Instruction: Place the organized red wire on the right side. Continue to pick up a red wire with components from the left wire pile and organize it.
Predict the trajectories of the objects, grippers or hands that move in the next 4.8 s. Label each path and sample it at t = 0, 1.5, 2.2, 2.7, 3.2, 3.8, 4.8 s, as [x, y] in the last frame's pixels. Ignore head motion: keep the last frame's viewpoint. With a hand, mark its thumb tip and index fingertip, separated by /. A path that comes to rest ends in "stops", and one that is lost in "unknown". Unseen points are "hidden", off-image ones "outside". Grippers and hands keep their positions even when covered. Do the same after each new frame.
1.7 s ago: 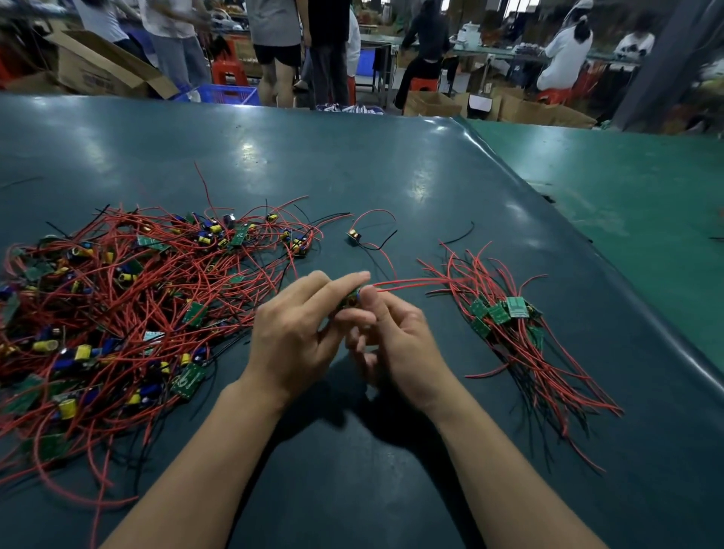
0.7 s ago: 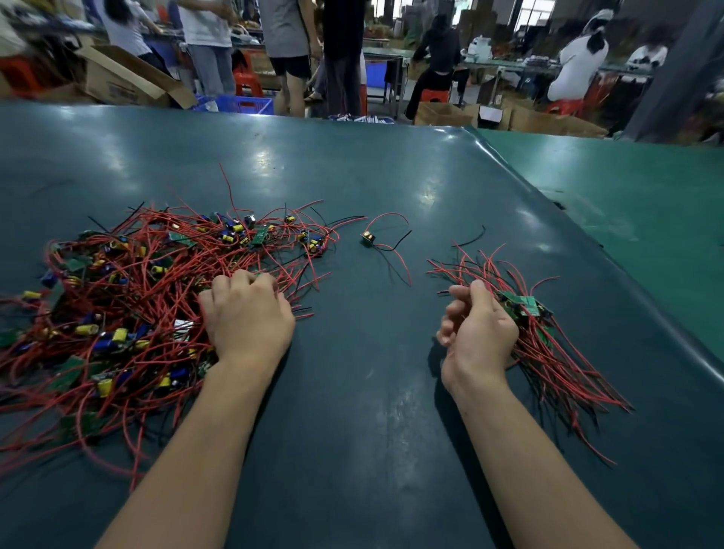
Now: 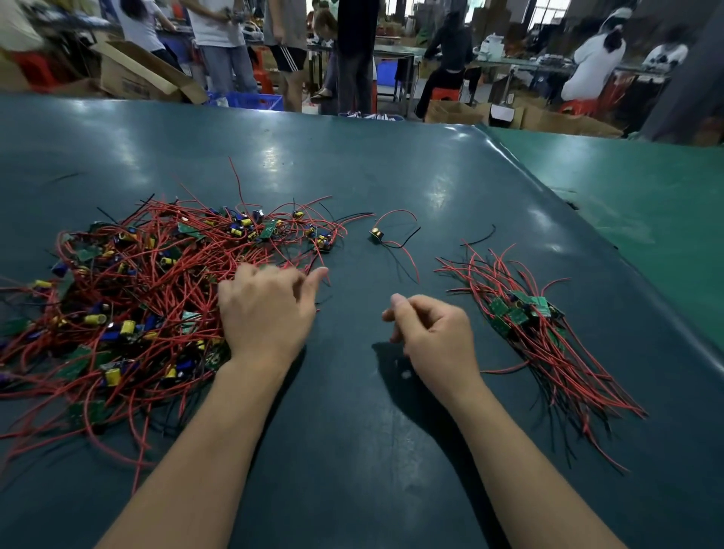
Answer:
red wire with small green circuit board: hidden [294, 219] [381, 282] [387, 285] [384, 298] [378, 287] [375, 290]
left hand: [307, 263]/[295, 277] [298, 221]/[285, 216] [392, 283]/[389, 308] [387, 283]/[379, 301] [387, 290]/[381, 311] [375, 279]/[377, 300] [373, 279]/[371, 300]
right hand: [395, 295]/[386, 321] [387, 288]/[380, 303] [391, 284]/[394, 273] [403, 272]/[400, 267] [468, 264]/[479, 261] [470, 265]/[479, 269] [456, 271]/[462, 257]

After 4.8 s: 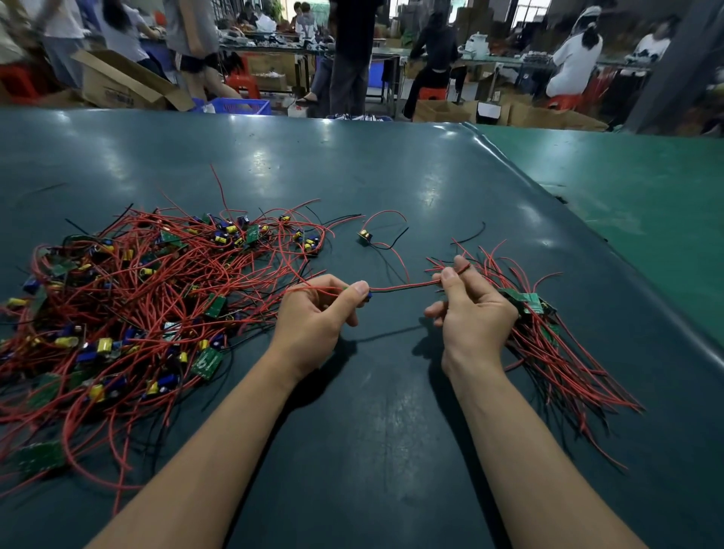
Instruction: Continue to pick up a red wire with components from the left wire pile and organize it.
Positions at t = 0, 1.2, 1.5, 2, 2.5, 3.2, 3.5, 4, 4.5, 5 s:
red wire with small green circuit board: [364, 293] [376, 295] [373, 298] [367, 294] [365, 290] [373, 294] [364, 288] [383, 285] [415, 263] [412, 278]
left hand: [361, 282]/[360, 304] [373, 305]/[370, 289] [371, 307]/[368, 292] [365, 305]/[364, 287] [362, 303]/[361, 284] [369, 307]/[367, 285] [361, 297]/[360, 276] [361, 294]/[368, 264] [325, 267]/[332, 262] [325, 271]/[335, 270]
right hand: [447, 271]/[451, 256] [430, 262]/[420, 280] [448, 276]/[435, 264] [458, 265]/[458, 258] [472, 258]/[473, 291] [410, 266]/[393, 281] [491, 254]/[472, 259] [382, 283]/[378, 319] [390, 274]/[402, 282] [388, 279]/[387, 302]

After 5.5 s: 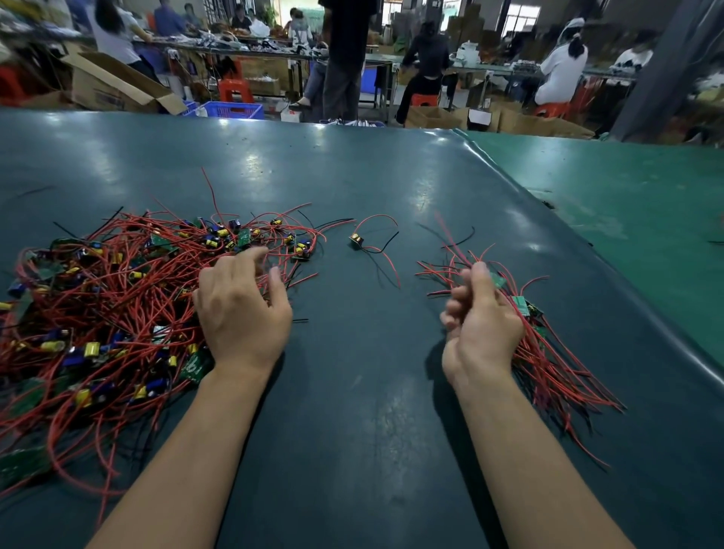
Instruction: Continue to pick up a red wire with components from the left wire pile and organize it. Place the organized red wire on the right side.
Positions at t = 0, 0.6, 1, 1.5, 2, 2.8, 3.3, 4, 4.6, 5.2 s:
red wire with small green circuit board: [496, 281] [482, 297] [473, 308] stops
red wire with small green circuit board: hidden hidden hidden [383, 271] [374, 284] [370, 292] [374, 303] [372, 301] [360, 292] [355, 285]
left hand: [271, 269]/[262, 253] [266, 295]/[264, 280] [280, 250]/[280, 232] [379, 306]/[354, 344] [379, 291]/[369, 274] [383, 305]/[366, 289] [387, 317]/[370, 303] [384, 317]/[369, 303] [372, 304]/[357, 296] [367, 297]/[350, 288]
right hand: [468, 266]/[459, 277] [434, 284]/[420, 285] [392, 286]/[386, 285] [390, 276]/[388, 271] [380, 279]/[380, 277] [376, 282]/[363, 287] [412, 278]/[402, 277] [442, 271]/[435, 260] [464, 269]/[457, 262] [387, 273]/[371, 277]

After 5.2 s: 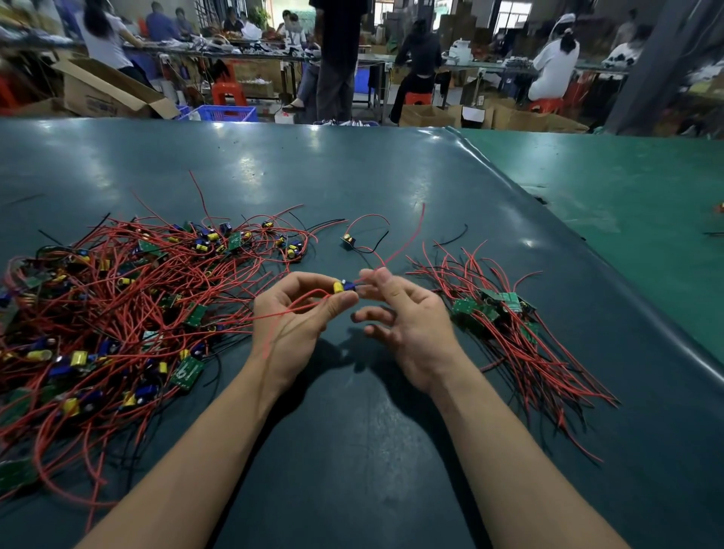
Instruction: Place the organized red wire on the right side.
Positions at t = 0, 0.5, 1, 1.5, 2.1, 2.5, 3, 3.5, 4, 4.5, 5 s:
red wire with small green circuit board: [344, 286] [354, 295] [342, 283] [331, 275] [343, 312] [351, 329] [354, 335] [356, 343] [355, 345] [356, 349] [345, 318]
left hand: [356, 298]/[339, 289] [365, 308]/[349, 297] [352, 290]/[338, 285] [325, 276]/[310, 279] [360, 292]/[360, 307] [372, 298]/[375, 328] [377, 309]/[368, 337] [379, 318]/[368, 346] [378, 322]/[368, 348] [381, 325]/[367, 353] [352, 285]/[368, 305]
right hand: [376, 273]/[360, 277] [368, 286]/[359, 286] [427, 270]/[426, 266] [422, 277]/[413, 287] [359, 285]/[342, 294] [366, 283]/[352, 290] [386, 273]/[382, 278] [402, 277]/[401, 258] [415, 270]/[415, 259] [429, 268]/[425, 257] [338, 320]/[340, 308]

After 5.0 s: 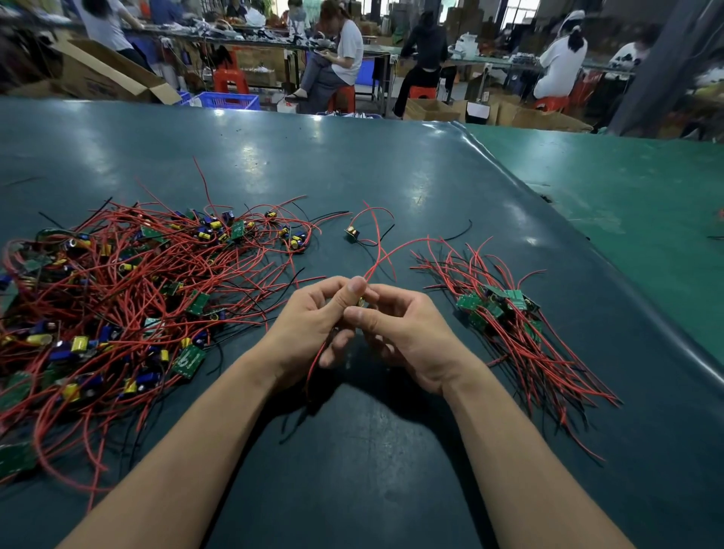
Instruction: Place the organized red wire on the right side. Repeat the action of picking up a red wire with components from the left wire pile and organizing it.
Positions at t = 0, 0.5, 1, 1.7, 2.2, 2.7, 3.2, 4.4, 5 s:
red wire with small green circuit board: [352, 311] [428, 262] [508, 272] [511, 287] stops
red wire with small green circuit board: hidden hidden hidden hidden hidden hidden hidden [359, 274] [367, 290]
left hand: [359, 277]/[374, 299] [345, 285]/[360, 261] [307, 269]/[317, 256] [241, 283]/[232, 274] [263, 242]/[275, 225] [286, 304]/[278, 298] [325, 263]/[337, 252] [356, 287]/[360, 271] [359, 298]/[367, 285]
right hand: [343, 313]/[346, 301] [408, 260]/[406, 258] [490, 274]/[492, 278] [417, 268]/[405, 287] [360, 291]/[357, 290] [365, 288]/[360, 300] [324, 332]/[319, 303] [375, 273]/[365, 277] [374, 274]/[363, 281]

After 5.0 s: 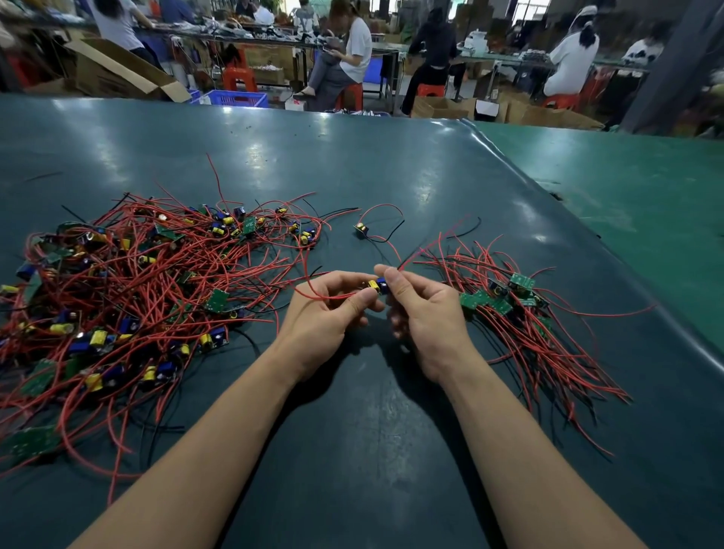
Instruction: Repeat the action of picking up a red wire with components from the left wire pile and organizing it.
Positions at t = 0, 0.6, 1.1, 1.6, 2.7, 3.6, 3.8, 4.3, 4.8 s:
red wire with small green circuit board: [378, 285] [377, 285] [375, 283] [377, 283] [352, 288] [373, 329] [375, 334] [326, 275] [378, 333]
left hand: [370, 292]/[378, 280] [370, 292]/[373, 282] [367, 290]/[370, 280] [368, 292]/[374, 282] [360, 261]/[375, 279] [393, 302]/[391, 332] [395, 306]/[392, 336] [316, 252]/[335, 265] [381, 304]/[381, 323]
right hand: [385, 269]/[374, 276] [417, 272]/[412, 254] [445, 268]/[440, 255] [462, 274]/[462, 260] [384, 265]/[361, 281] [420, 270]/[409, 262] [438, 263]/[424, 258] [401, 257]/[399, 284] [410, 263]/[391, 274]

